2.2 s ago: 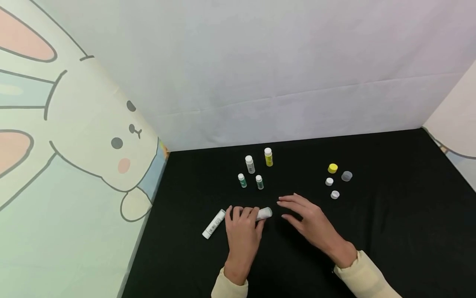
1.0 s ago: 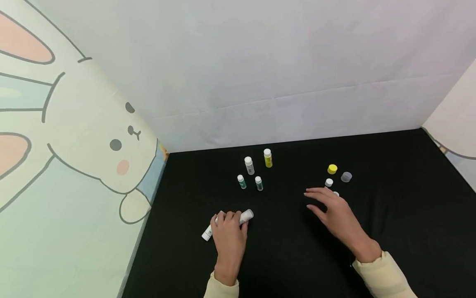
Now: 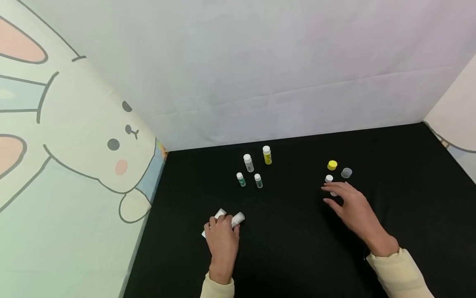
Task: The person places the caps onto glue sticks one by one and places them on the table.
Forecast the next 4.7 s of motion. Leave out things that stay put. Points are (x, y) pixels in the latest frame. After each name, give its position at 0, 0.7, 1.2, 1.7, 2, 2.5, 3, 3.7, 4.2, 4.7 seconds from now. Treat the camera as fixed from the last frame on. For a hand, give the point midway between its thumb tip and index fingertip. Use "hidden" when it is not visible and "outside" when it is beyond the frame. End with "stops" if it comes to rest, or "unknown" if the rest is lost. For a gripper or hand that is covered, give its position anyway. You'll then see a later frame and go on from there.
white glue stick: (234, 222) (230, 224) (230, 224) (229, 224) (229, 225) (227, 227) stops
left hand: (234, 226) (231, 229) (229, 230) (228, 230) (231, 226) (239, 213) (248, 204) (259, 193) (259, 188) (260, 186)
right hand: (327, 197) (337, 192) (339, 191) unknown

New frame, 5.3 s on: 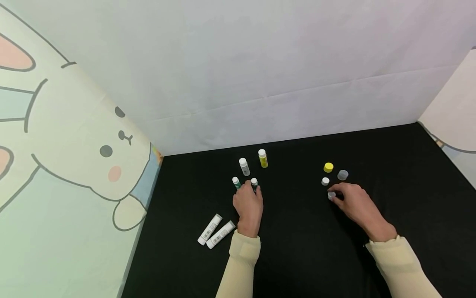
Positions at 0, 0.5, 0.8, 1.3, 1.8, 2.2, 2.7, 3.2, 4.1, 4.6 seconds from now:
green glue stick: (254, 185) (256, 186) (257, 187) (263, 189) (269, 193) (274, 196) (277, 198) (278, 201) stops
small white cap: (331, 195) (331, 195) (329, 194) (326, 193) (321, 194) (313, 194) (305, 196) (301, 198) (293, 202) (289, 204)
left hand: (256, 187) (257, 188) (259, 188) (265, 189) (272, 193) (277, 196) (281, 200) (284, 202) stops
right hand: (332, 198) (331, 196) (330, 195) (327, 195) (321, 197) (312, 197) (305, 198) (302, 200) (294, 208) (291, 210)

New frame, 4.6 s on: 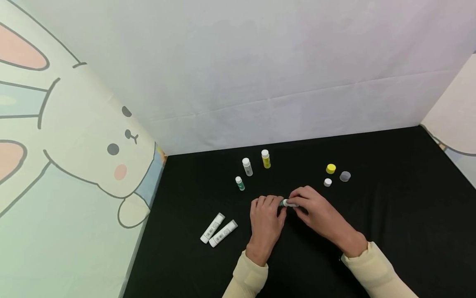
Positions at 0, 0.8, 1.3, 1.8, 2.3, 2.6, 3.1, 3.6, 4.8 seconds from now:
green glue stick: (281, 204) (281, 204) (281, 205) (282, 204) (282, 207) (281, 209) (281, 210) (281, 211) (272, 217)
small white cap: (292, 204) (288, 204) (286, 205) (288, 205) (287, 207) (286, 209) (286, 210) (285, 211) (279, 214)
left hand: (287, 205) (287, 205) (287, 203) (288, 204) (287, 206) (285, 207) (284, 209) (283, 210) (276, 218)
right hand: (293, 209) (288, 211) (288, 209) (289, 209) (289, 211) (288, 213) (287, 213) (286, 215) (277, 219)

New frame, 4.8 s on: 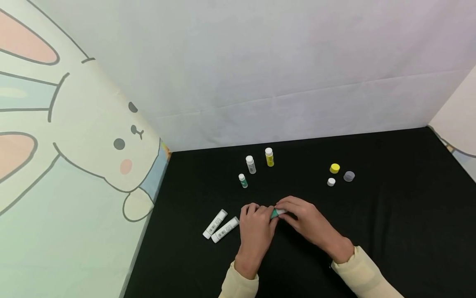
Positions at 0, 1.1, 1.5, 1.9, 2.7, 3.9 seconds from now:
green glue stick: (274, 214) (257, 220) (253, 223) (249, 226) (245, 231) (241, 233)
small white cap: (281, 212) (264, 214) (259, 218) (256, 221) (251, 225) (248, 229)
left hand: (278, 216) (260, 223) (255, 226) (251, 230) (246, 236) (241, 238)
right hand: (279, 216) (299, 207) (307, 204) (315, 200) (330, 195) (341, 191)

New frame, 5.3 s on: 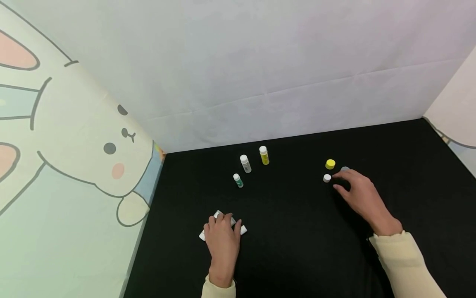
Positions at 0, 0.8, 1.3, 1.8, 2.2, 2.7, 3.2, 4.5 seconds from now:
green glue stick: (238, 180) (238, 180) (238, 180) (238, 180) (238, 180) (238, 181) (240, 181) (251, 190)
left hand: (236, 221) (236, 202) (235, 196) (237, 188) (239, 185) (238, 181) (240, 183) (256, 189)
right hand: (338, 185) (336, 181) (334, 180) (331, 180) (329, 182) (329, 183) (328, 182) (323, 184)

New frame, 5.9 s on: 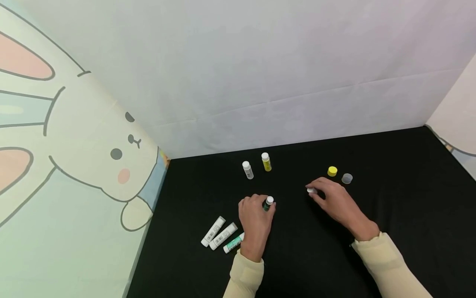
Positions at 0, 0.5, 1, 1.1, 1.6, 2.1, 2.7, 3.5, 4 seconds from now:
green glue stick: (268, 204) (274, 207) (278, 209) (278, 209) (279, 211) stops
small white cap: (312, 191) (304, 193) (293, 202) (291, 203) (286, 209) (285, 210) (287, 210) (284, 212) (283, 213)
left hand: (273, 203) (280, 206) (283, 208) (284, 208) (284, 210) stops
right hand: (311, 194) (304, 197) (293, 206) (291, 207) (286, 215) (285, 215) (284, 216) (285, 218) (287, 219)

